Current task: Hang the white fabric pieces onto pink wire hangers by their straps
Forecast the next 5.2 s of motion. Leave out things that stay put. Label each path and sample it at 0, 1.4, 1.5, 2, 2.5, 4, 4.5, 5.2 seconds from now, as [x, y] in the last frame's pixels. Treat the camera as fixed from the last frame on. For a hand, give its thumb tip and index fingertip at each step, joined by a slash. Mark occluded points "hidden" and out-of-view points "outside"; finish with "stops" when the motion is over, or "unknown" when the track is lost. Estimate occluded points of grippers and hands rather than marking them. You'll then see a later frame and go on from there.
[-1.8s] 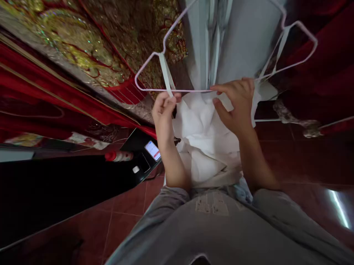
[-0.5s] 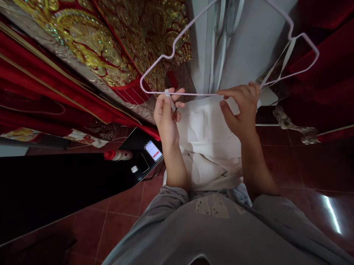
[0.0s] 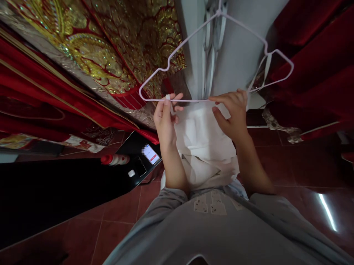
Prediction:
white garment with straps: [205, 144] [215, 136] [216, 137] [212, 144] [203, 141] [210, 136] [209, 137] [203, 142]
left hand: [167, 95]/[172, 99] [169, 91]/[174, 102] [170, 91]/[175, 102] [170, 94]/[177, 102] [150, 101]/[135, 87] [163, 91]/[171, 98] [168, 93]/[176, 99] [178, 101]/[183, 108]
right hand: [213, 108]/[206, 101] [321, 73]/[345, 34] [321, 78]/[340, 51] [223, 98]/[219, 97] [222, 100]/[224, 85] [282, 54]/[284, 56] [275, 78]/[288, 57] [205, 110]/[202, 105]

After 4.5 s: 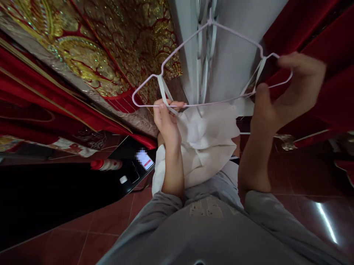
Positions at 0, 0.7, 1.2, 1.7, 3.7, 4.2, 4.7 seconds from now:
pink wire hanger: [211, 69] [209, 72] [212, 72] [204, 71] [213, 62] [213, 64] [217, 64]
white garment with straps: [201, 143] [195, 148] [192, 150] [192, 149] [205, 136] [204, 140] [202, 145]
left hand: [159, 98]/[169, 104] [170, 105]/[176, 113] [125, 85]/[149, 78] [156, 100]/[168, 101] [145, 90]/[164, 100] [152, 89]/[166, 105] [161, 93]/[173, 107]
right hand: [263, 85]/[273, 65] [197, 115]/[195, 111] [204, 115]/[200, 112] [197, 114]/[193, 108] unknown

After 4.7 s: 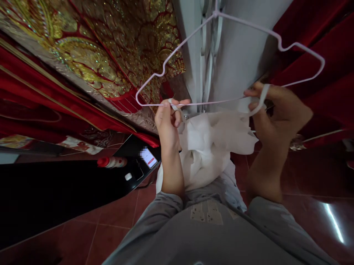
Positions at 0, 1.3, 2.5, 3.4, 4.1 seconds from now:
pink wire hanger: [223, 62] [222, 67] [213, 65] [211, 68] [220, 63]
white garment with straps: [206, 147] [199, 147] [205, 147] [197, 149] [199, 148]
left hand: [164, 93]/[175, 107] [127, 99]/[111, 87] [159, 93]/[167, 101] [164, 99]/[171, 106] [170, 100]/[175, 105]
right hand: [250, 106]/[251, 95] [234, 107]/[236, 92] [289, 89]/[306, 74] [209, 111]/[206, 108] [258, 111]/[240, 92]

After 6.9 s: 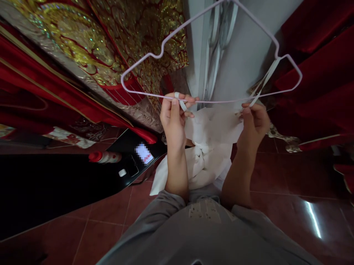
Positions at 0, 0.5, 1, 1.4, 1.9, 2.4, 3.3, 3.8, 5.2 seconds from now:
pink wire hanger: [217, 56] [224, 53] [219, 57] [225, 56] [242, 51] [240, 53] [246, 51] [250, 48] [245, 56]
white garment with straps: [206, 147] [206, 146] [208, 144] [205, 147] [203, 146] [201, 146] [204, 148] [203, 147] [205, 154]
left hand: [175, 91]/[181, 99] [176, 92]/[183, 99] [174, 91]/[179, 99] [180, 94]/[184, 100] [175, 101]/[176, 96] [143, 103]/[134, 96] [158, 73]/[154, 69] [188, 136]/[188, 125] [174, 166]/[171, 177]
right hand: [245, 107]/[243, 108] [300, 73]/[315, 37] [299, 91]/[330, 74] [255, 105]/[256, 98] [258, 95]/[246, 102] [266, 91]/[250, 101] [261, 93]/[244, 100] [266, 91]/[250, 101] [269, 86]/[246, 98]

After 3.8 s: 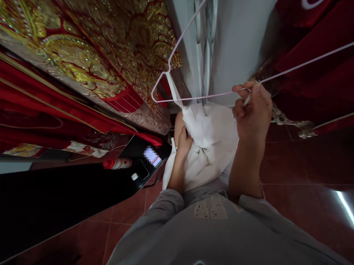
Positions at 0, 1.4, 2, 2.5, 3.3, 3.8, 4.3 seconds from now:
pink wire hanger: [236, 38] [232, 47] [235, 42] [207, 49] [212, 51] [224, 46] [223, 49]
left hand: [191, 135]/[190, 124] [178, 165]/[177, 175] [162, 96]/[170, 96] [143, 90]/[154, 97] [151, 93]/[161, 98] [161, 102]/[176, 100] unknown
right hand: [259, 79]/[245, 91] [261, 74]/[242, 89] [251, 80]/[237, 88] [290, 92]/[295, 72] [279, 65]/[281, 55] [244, 90]/[230, 89] [234, 87]/[228, 96]

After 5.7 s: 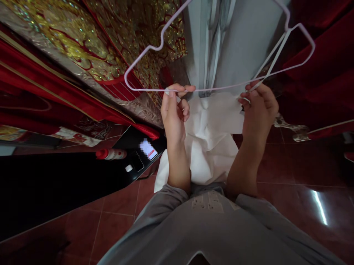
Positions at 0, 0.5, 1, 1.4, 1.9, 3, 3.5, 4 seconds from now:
pink wire hanger: [221, 40] [218, 42] [223, 39] [223, 40] [238, 35] [242, 39] [237, 39] [238, 33]
white garment with straps: [208, 138] [208, 137] [210, 136] [208, 140] [203, 140] [201, 140] [198, 140] [207, 141]
left hand: [170, 86]/[183, 93] [170, 87]/[182, 94] [167, 85]/[179, 93] [170, 87]/[182, 93] [164, 95]/[171, 91] [170, 47]/[164, 59] [160, 87]/[161, 84] [170, 85]/[172, 91]
right hand: [251, 91]/[254, 86] [251, 87]/[246, 90] [311, 48]/[325, 20] [283, 90]/[283, 81] [266, 71]/[248, 87] [263, 75]/[247, 90] [259, 76]/[240, 91] [260, 94]/[261, 84]

